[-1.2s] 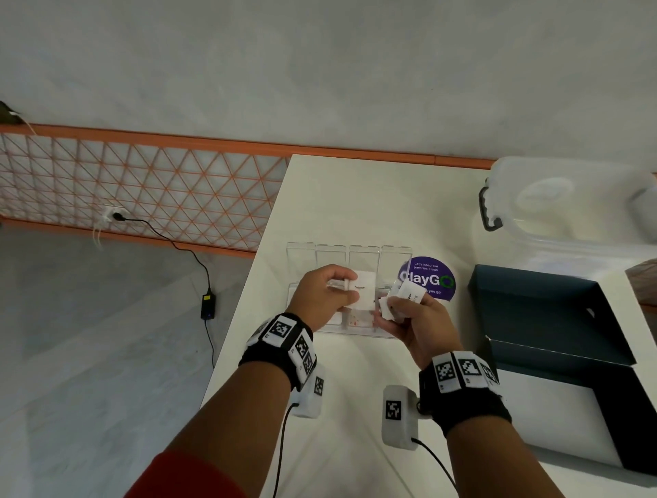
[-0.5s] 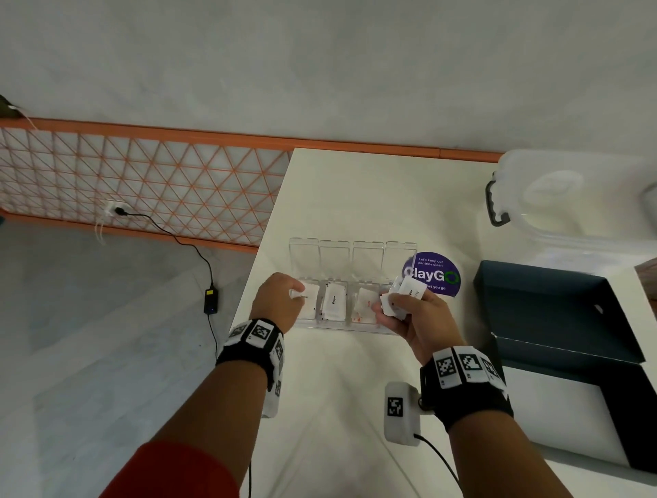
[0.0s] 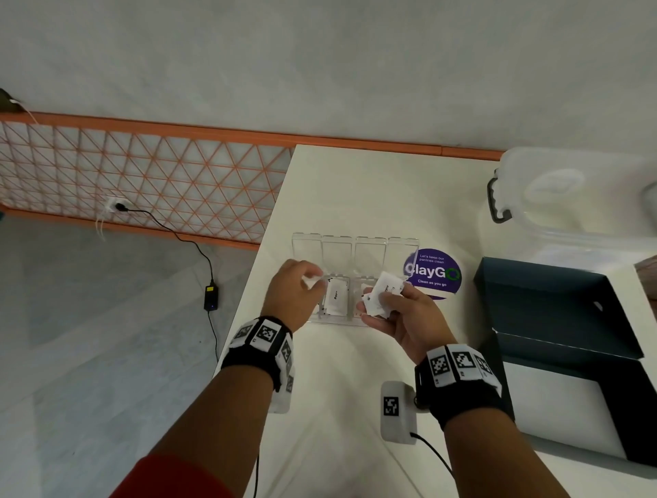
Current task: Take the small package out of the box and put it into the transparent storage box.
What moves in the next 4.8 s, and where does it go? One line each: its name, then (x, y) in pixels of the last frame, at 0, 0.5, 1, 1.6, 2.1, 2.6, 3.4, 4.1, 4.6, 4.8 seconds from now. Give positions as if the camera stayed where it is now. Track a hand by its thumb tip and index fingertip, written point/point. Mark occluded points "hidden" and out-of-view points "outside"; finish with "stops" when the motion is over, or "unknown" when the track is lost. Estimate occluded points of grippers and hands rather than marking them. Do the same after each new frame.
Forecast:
bunch of small white packets: (383, 293) (388, 295) (389, 299) (388, 297) (389, 295) (392, 298) (392, 298) (390, 299) (400, 294) (401, 299)
small white sachet: hidden (352, 283) (333, 283) (339, 296) hidden hidden hidden hidden hidden hidden
small white sachet: hidden hidden hidden hidden (367, 301) (336, 293) (339, 297) (336, 295) stops
left hand: (323, 280)/(323, 275) (348, 277)/(349, 270) (319, 276)/(327, 270) (330, 295)/(339, 292) (368, 301)/(366, 291) (329, 285)/(334, 272) (330, 299)/(338, 294) (382, 306)/(386, 288) (396, 294)/(395, 276) (403, 299)/(399, 288)
right hand: (379, 301)/(371, 286) (373, 304)/(373, 290) (389, 309)/(379, 291) (382, 304)/(381, 290) (373, 304)/(372, 293) (387, 301)/(380, 290) (394, 301)/(390, 292) (394, 306)/(396, 295) (424, 301)/(418, 292) (412, 310)/(401, 294)

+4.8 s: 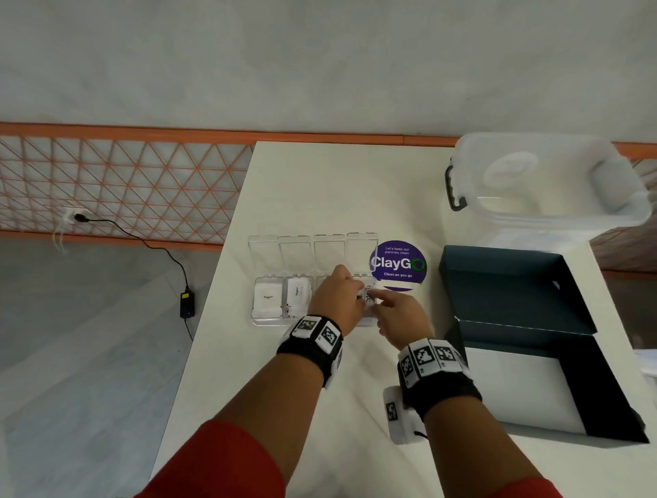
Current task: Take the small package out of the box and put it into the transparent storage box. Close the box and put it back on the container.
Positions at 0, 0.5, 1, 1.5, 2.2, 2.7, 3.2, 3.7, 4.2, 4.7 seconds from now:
dark green cardboard box: (527, 337) (527, 337) (527, 337) (527, 337) (528, 344) (529, 345) (518, 382) (518, 373) (596, 312) (619, 137)
left hand: (366, 295)/(362, 284) (362, 292)/(359, 277) (363, 293)/(362, 283) (355, 297)/(357, 304) (473, 280)/(460, 281) (455, 270)/(470, 293) (468, 348)/(455, 308) (478, 370)/(446, 332) (511, 300)/(503, 273) (543, 122)/(515, 128)
right hand: (376, 305)/(366, 290) (376, 300)/(367, 289) (370, 300)/(359, 293) (359, 309)/(353, 314) (586, 298)/(607, 300) (594, 285)/(582, 301) (580, 360)/(565, 320) (549, 350)/(547, 341) (634, 298)/(633, 285) outside

